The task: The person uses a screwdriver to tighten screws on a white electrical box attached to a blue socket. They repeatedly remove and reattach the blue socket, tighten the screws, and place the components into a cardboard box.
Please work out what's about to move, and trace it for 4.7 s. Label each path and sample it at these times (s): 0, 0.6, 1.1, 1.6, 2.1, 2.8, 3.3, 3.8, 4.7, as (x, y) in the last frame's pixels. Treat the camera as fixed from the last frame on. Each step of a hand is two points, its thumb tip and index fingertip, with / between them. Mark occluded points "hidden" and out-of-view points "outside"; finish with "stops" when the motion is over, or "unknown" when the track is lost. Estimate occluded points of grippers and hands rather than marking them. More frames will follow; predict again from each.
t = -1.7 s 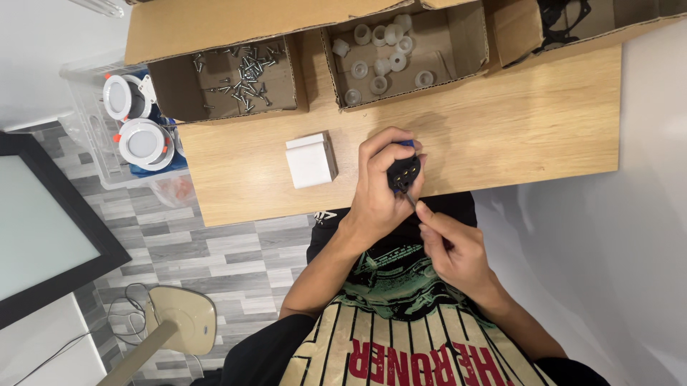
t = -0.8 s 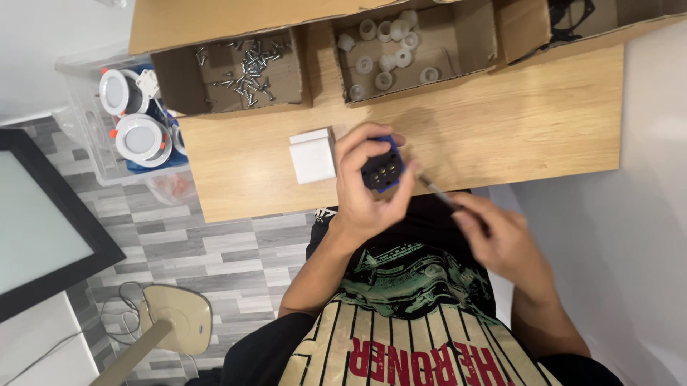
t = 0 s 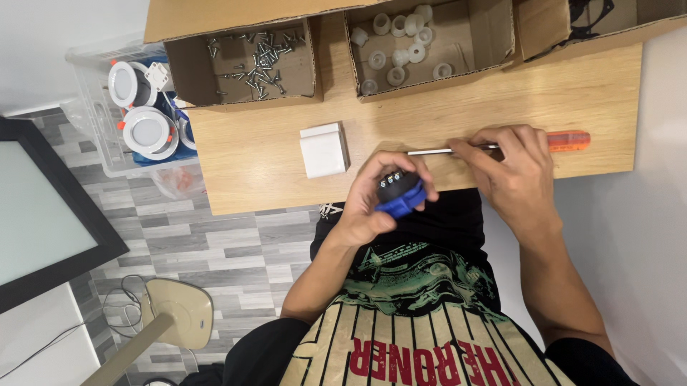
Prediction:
blue and black lidded socket: (400, 193) (408, 188) (406, 192) (413, 202) (416, 205) (414, 203) (412, 204) (409, 203) (417, 200)
left hand: (387, 231)/(412, 168) (374, 163)/(430, 162) (369, 162)/(423, 168) (377, 169)/(430, 184) (389, 170)/(438, 197) (390, 167)/(433, 194) (380, 163)/(429, 185) (378, 167)/(430, 184) (422, 221)/(419, 168)
right hand: (459, 147)/(453, 145) (411, 216)/(425, 178) (403, 207)/(402, 202) (415, 227)/(420, 190) (448, 182)/(438, 183) (440, 188)/(432, 184) (408, 230)/(417, 184) (406, 216)/(412, 181) (428, 217)/(436, 168)

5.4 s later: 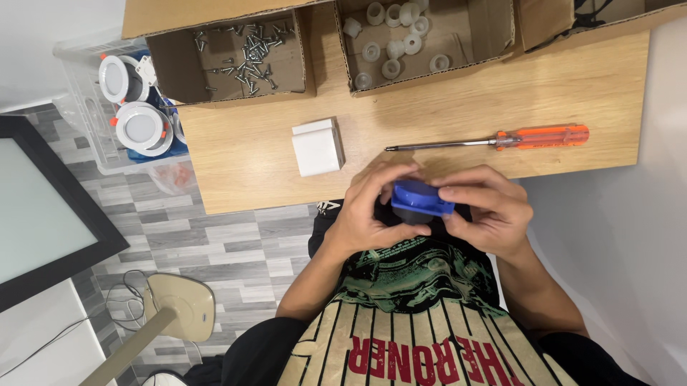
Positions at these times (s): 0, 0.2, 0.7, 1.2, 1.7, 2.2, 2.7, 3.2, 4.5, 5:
blue and black lidded socket: (419, 202) (419, 198) (415, 194) (421, 190) (409, 196) outside hidden hidden hidden hidden
plain white electrical box: (318, 147) (318, 147) (318, 147) (318, 147) (318, 147) (318, 147) (318, 147) (314, 145) (398, 178) (406, 191)
left hand: (437, 234)/(419, 158) (435, 226)/(418, 159) (422, 210)/(408, 159) (419, 219)/(410, 179) (413, 215)/(413, 174) outside (321, 136)/(296, 98) (348, 162)/(321, 122) (403, 220)/(388, 170) (400, 216)/(390, 152)
right hand: (437, 209)/(441, 192) (442, 204)/(442, 194) (433, 205)/(439, 178) (452, 212)/(445, 153) (426, 204)/(430, 207) (421, 198)/(422, 182) (411, 190)/(412, 178) (403, 188)/(397, 183) (437, 218)/(432, 138) (402, 216)/(410, 179)

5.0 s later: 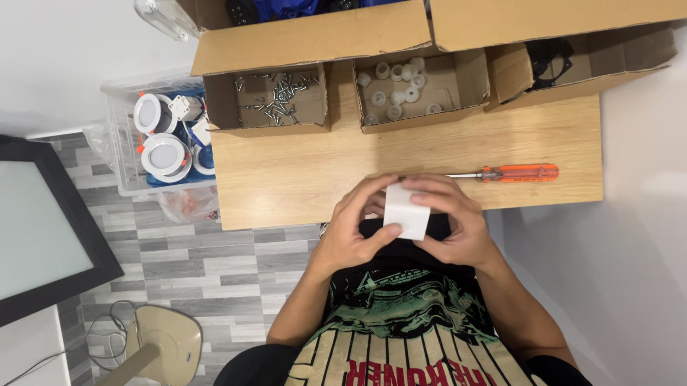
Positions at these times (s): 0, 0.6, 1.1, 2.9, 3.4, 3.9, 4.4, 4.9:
plain white electrical box: (406, 211) (409, 203) (401, 198) hidden hidden hidden hidden hidden
white box with blue socket: hidden hidden hidden hidden (199, 135) (199, 135) (246, 133) (225, 133)
left hand: (401, 229)/(393, 175) (413, 241)/(397, 183) (411, 232)/(394, 177) (379, 192)/(374, 168) (342, 201)/(338, 183) (158, 158)/(151, 149) (257, 147)/(235, 118) (238, 141)/(204, 128)
right hand: (402, 233)/(410, 198) (407, 230)/(430, 172) (403, 232)/(427, 164) unknown

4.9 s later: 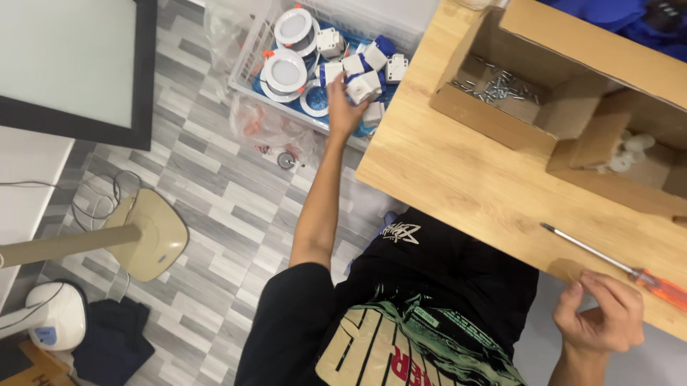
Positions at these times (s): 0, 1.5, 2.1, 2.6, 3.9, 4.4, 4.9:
white box with blue socket: (364, 87) (542, 266) (535, 267) (538, 273) (534, 265) (525, 251) (529, 252)
small white plastic cap: hidden hidden hidden hidden (552, 246) (655, 242) hidden
left hand: (369, 101)/(347, 71) (547, 274)/(579, 269) (555, 277)/(581, 278) (556, 279)/(579, 294) (557, 276)/(567, 274) (645, 242)/(648, 256) (638, 232)/(663, 234)
right hand: (582, 277)/(587, 280) (506, 259)/(553, 238) (511, 260)/(557, 237) (509, 262)/(554, 243) (503, 261)/(544, 242) (507, 262)/(555, 242) (525, 292)/(581, 246)

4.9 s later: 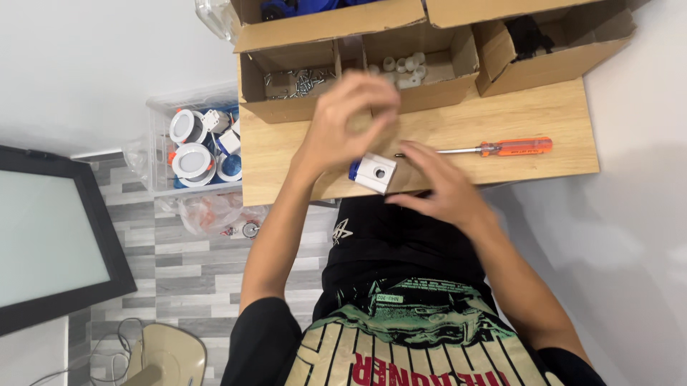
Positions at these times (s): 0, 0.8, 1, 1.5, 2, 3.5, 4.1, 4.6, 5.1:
orange-handled screwdriver: (474, 149) (487, 155) (494, 170) (487, 184) (483, 185) (480, 182) stops
white box with blue socket: (372, 173) (359, 156) (358, 159) (375, 158) stops
left hand: (389, 113)/(396, 105) (352, 181)/(363, 135) (361, 183)/(351, 140) (394, 176)/(365, 157) stops
right hand: (392, 204)/(400, 148) (513, 167)/(527, 149) (530, 178)/(547, 166) (526, 193)/(538, 181) (525, 189)/(530, 180) (513, 194)/(520, 184) (512, 188)/(517, 178) (517, 181)/(511, 176) (517, 179)/(508, 172)

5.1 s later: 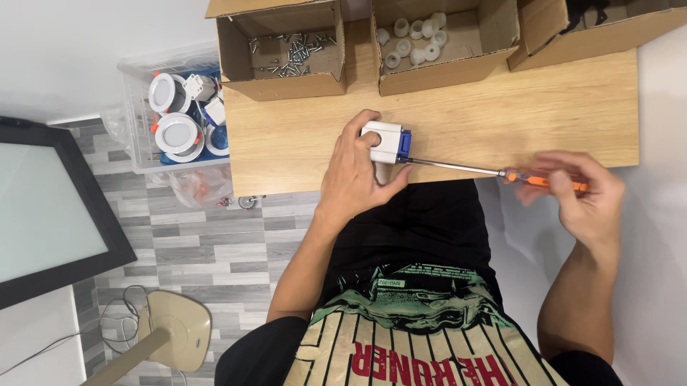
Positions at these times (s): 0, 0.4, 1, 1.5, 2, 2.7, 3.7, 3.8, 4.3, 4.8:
orange-handled screwdriver: (501, 173) (504, 170) (505, 172) (505, 176) (505, 177) (505, 176) (511, 184) (515, 185) (525, 181) (531, 169)
small metal screw: (403, 161) (403, 159) (403, 160) (403, 160) (404, 161) (404, 161) (411, 173) (412, 174) hidden hidden
left hand: (411, 168)/(376, 142) (397, 164)/(378, 141) (399, 164)/(377, 140) (398, 165)/(377, 141) (398, 165)/(377, 141) (398, 164)/(377, 141) (414, 177)/(412, 162) (406, 173)/(414, 169) (319, 51)/(294, 61) (393, 170)/(396, 124)
right hand: (551, 170)/(539, 160) (544, 181)/(557, 168) (546, 185)/(556, 173) (541, 183)/(545, 174) (553, 171)/(540, 176) (541, 183)/(544, 174) (543, 204)/(559, 189) (548, 205)/(563, 189) (558, 205)/(579, 189) (591, 185)/(596, 172)

